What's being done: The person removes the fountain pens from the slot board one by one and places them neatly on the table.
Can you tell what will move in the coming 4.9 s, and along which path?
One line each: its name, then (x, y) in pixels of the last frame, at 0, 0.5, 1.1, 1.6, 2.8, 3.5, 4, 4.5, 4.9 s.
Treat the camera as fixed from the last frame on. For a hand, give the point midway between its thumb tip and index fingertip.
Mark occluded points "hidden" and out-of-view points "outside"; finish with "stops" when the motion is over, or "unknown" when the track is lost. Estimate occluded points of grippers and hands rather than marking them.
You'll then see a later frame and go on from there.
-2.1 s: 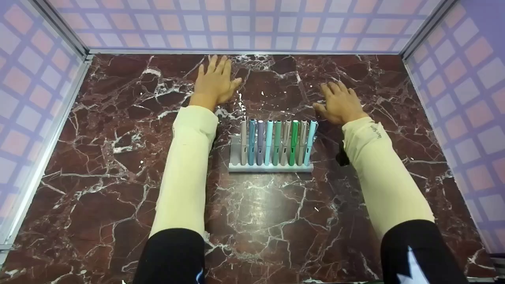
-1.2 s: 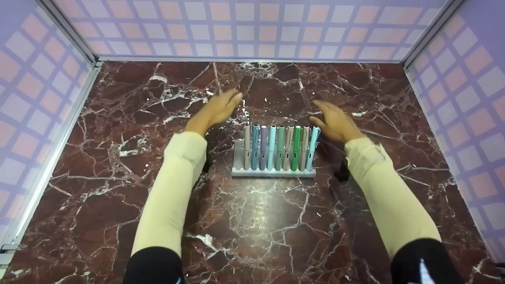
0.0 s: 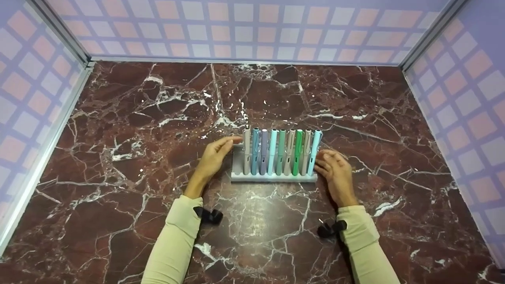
light blue fountain pen: (314, 153) (314, 153) (314, 153) (317, 153) (326, 152) (325, 154) (325, 155) (335, 157) (339, 162)
right hand: (320, 151) (308, 158) (307, 158) (310, 157) (318, 153) (319, 155) (318, 155) (329, 154) (339, 154)

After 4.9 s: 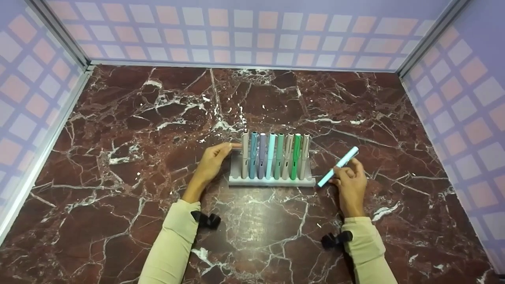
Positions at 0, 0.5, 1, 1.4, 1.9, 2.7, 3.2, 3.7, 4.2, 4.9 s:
light blue fountain pen: (338, 166) (335, 174) (331, 181) (328, 184) (327, 189) (297, 205) (250, 211) (236, 216) (234, 219) (234, 220)
right hand: (337, 159) (339, 162) (336, 167) (336, 169) (335, 169) (300, 183) (252, 190) (235, 194) (232, 199) (231, 200)

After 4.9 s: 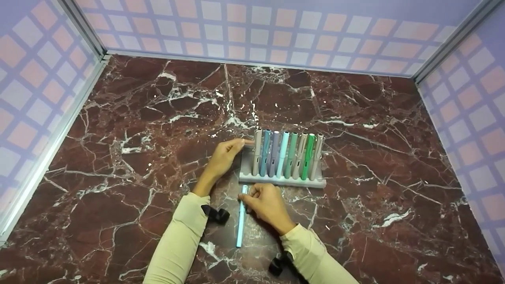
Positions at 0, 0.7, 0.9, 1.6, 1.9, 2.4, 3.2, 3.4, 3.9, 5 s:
beige fountain pen: (316, 158) (316, 158) (316, 158) (316, 158) (317, 156) (318, 156) (333, 155) (341, 155) (350, 157) (348, 172)
right hand: (240, 196) (249, 193) (261, 190) (323, 161) (313, 164) (312, 164) (326, 159) (334, 160) (341, 162) (338, 177)

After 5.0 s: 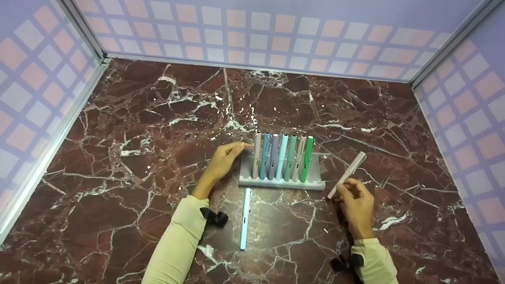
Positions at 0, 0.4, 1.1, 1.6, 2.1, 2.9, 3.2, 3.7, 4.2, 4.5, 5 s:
beige fountain pen: (346, 175) (335, 183) (281, 194) (258, 192) (255, 204) (252, 216) (249, 215) stops
right hand: (336, 180) (325, 188) (274, 198) (251, 199) (250, 212) (251, 215) (247, 212) (260, 195) (310, 163) (299, 168) (298, 169)

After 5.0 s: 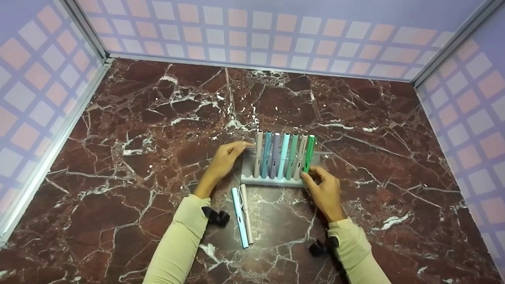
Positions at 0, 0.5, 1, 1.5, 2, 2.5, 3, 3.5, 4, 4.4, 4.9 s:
bright green fountain pen: (309, 157) (321, 159) (365, 161) (368, 163) (361, 175) (357, 180) (345, 186) (318, 192) (281, 194) (263, 195) (259, 213)
right hand: (300, 168) (310, 164) (349, 163) (353, 166) (349, 177) (345, 181) (334, 189) (308, 195) (274, 198) (257, 200) (255, 218)

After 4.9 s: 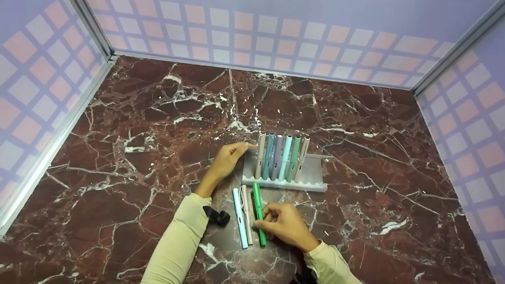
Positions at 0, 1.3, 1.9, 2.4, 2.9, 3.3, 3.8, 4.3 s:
beige fountain pen: (301, 160) (301, 160) (301, 160) (301, 160) (301, 160) (301, 160) (305, 161) (321, 161)
right hand: (255, 219) (255, 220) (259, 209) (283, 184) (302, 163) (296, 165) (298, 163) (315, 161)

